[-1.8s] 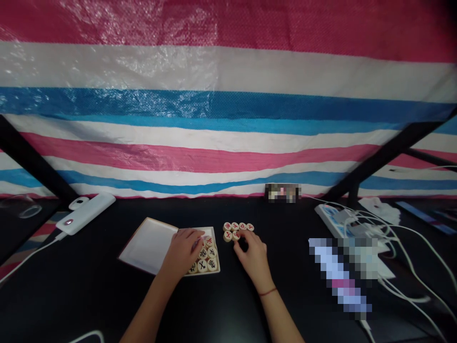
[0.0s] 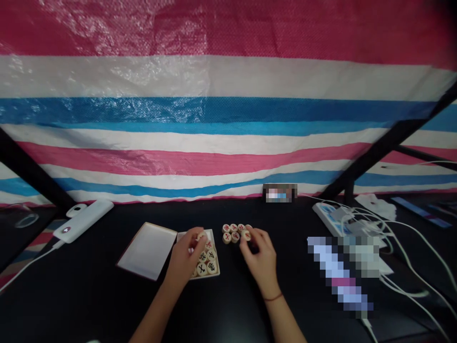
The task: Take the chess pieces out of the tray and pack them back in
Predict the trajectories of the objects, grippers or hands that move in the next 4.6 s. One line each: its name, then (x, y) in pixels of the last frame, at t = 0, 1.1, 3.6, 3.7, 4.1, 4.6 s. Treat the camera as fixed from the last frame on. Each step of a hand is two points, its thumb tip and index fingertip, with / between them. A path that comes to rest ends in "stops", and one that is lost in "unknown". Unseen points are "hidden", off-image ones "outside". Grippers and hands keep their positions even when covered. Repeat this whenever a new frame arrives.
round wooden chess piece, red character: (202, 236) (225, 247) (242, 237) stops
left hand: (203, 237)/(203, 232) (218, 258)/(226, 238) (200, 239)/(203, 240) (201, 238)/(201, 243) (209, 242)/(207, 247) (212, 243)/(216, 236)
right hand: (244, 237)/(243, 228) (229, 250)/(226, 248) unknown

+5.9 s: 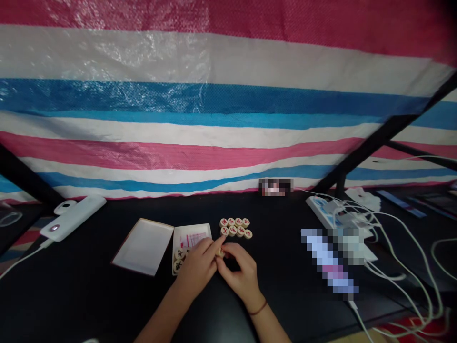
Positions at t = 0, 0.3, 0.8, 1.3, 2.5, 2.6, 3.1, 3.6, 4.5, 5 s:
round wooden chess piece, red character: (221, 252) (237, 240) (248, 233) stops
round wooden chess piece, black character: hidden hidden hidden hidden hidden hidden hidden (180, 248) (193, 238) (213, 245)
left hand: (213, 254)/(227, 237) (218, 253)/(229, 234) (210, 245)/(214, 221) (210, 246)/(217, 242) (182, 242)/(183, 247) (182, 243)/(183, 246) (180, 245)/(183, 243) (179, 248)/(182, 244) (195, 239)/(198, 233) (206, 240)/(210, 235)
right hand: (220, 257)/(219, 249) (240, 245)/(240, 239) (250, 237)/(249, 233) (249, 237)/(250, 233) (208, 235)/(207, 245) (208, 235)/(206, 243) (201, 278)/(206, 236) (202, 266)/(207, 239) (202, 260)/(204, 243) (214, 251)/(213, 241)

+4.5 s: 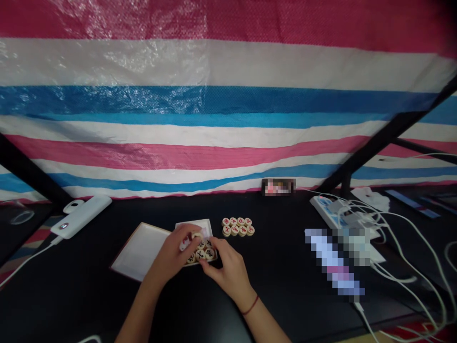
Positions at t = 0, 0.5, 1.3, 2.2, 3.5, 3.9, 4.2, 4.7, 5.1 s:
round wooden chess piece, black character: (196, 236) (215, 243) (227, 242) (226, 243) hidden hidden hidden hidden hidden
round wooden chess piece, black character: hidden hidden (212, 245) (233, 240) (227, 240) stops
left hand: (197, 237)/(200, 231) (208, 238)/(212, 234) (212, 249)/(217, 239) (204, 240)/(210, 235) (186, 234)/(188, 234) (188, 238)/(188, 245) (188, 238)/(188, 246) (189, 239)/(190, 243) (181, 236)/(184, 237)
right hand: (205, 258)/(206, 241) (216, 249)/(215, 240) (226, 248)/(225, 241) (232, 244)/(233, 238) (211, 260)/(215, 243) (207, 261)/(213, 244) (207, 261)/(211, 250) (208, 260)/(210, 254) (209, 260)/(211, 257)

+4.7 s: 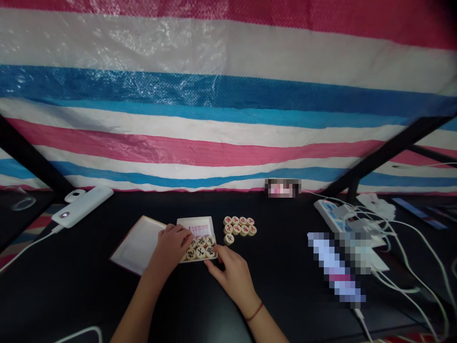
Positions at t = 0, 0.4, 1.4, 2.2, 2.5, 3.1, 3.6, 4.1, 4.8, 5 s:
round wooden chess piece, black character: hidden hidden (203, 238) (244, 240) (236, 241) (237, 241) (237, 241) hidden hidden hidden
round wooden chess piece, black character: hidden hidden hidden (203, 233) (211, 242) (223, 255) (246, 239) (238, 241) stops
left hand: (190, 235)/(190, 240) (182, 232)/(185, 233) (204, 240)/(205, 238) (205, 235)/(208, 227) (213, 245)/(218, 235) (218, 257)/(233, 242) (205, 238)/(211, 231) (203, 237)/(209, 233) (203, 237)/(207, 234) (199, 234)/(203, 231)
right hand: (208, 258)/(210, 252) (210, 258)/(212, 255) (213, 258)/(214, 251) (245, 242)/(245, 234) (238, 245)/(238, 245) (221, 257)/(222, 251) (244, 242)/(246, 238) (238, 245)/(238, 242) (237, 244)/(239, 243) (238, 244)/(241, 245)

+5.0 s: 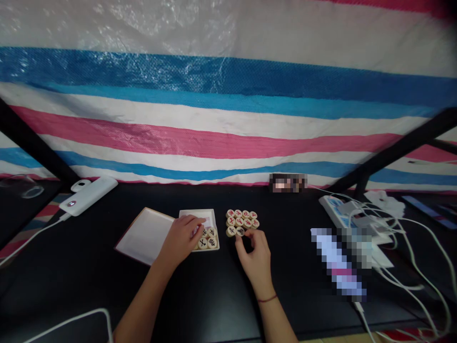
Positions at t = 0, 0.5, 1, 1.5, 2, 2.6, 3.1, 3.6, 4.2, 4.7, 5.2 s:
round wooden chess piece, black character: hidden hidden hidden (213, 234) (224, 239) (248, 236) (247, 234) (247, 234) (247, 234) hidden hidden
round wooden chess piece, black character: hidden hidden hidden hidden hidden (207, 224) (213, 229) (226, 247) (255, 233) (248, 231) (248, 232)
left hand: (202, 225)/(206, 223) (206, 232)/(209, 232) (208, 234)/(212, 234) (216, 232)/(220, 229) (224, 243)/(231, 233) (207, 227)/(211, 216) (214, 235)/(217, 224) (224, 249)/(233, 229) (213, 238)/(215, 228) (213, 237)/(215, 231) (213, 234)/(212, 230)
right hand: (241, 236)/(243, 237) (209, 257)/(212, 239) (212, 253)/(212, 237) (217, 247)/(220, 235) (223, 246)/(223, 237) (248, 239)/(248, 234) (248, 238)/(249, 231) (224, 254)/(223, 248) (255, 236)/(257, 231) (250, 237)/(252, 230) (247, 242)/(247, 236)

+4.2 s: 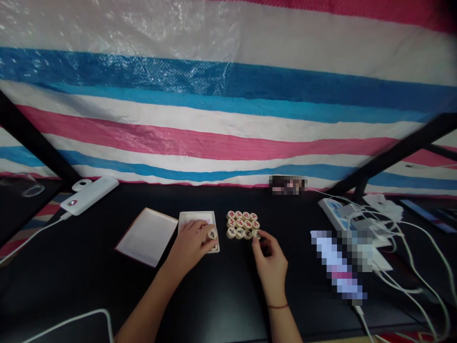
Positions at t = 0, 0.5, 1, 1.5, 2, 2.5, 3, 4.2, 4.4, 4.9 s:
round wooden chess piece, black character: (213, 233) (213, 233) (213, 233) (213, 233) (231, 243) (253, 237) (258, 236) (257, 237) hidden hidden
round wooden chess piece, black character: hidden hidden hidden hidden hidden (219, 232) (209, 224) (261, 235) stops
left hand: (214, 238)/(216, 229) (214, 238)/(216, 232) (213, 234)/(213, 231) (214, 233)/(213, 235) (228, 242)/(238, 237) (220, 235)/(226, 226) (213, 222)/(218, 221) (217, 236)/(223, 227) (210, 231)/(217, 225) (202, 243)/(201, 223)
right hand: (256, 237)/(258, 232) (250, 238)/(252, 232) (248, 243)/(248, 237) (215, 252)/(217, 232) (229, 247)/(229, 236) (251, 240)/(253, 228) (258, 238)/(258, 237) (260, 236)/(264, 232) (258, 237)/(260, 233) (257, 236)/(260, 232)

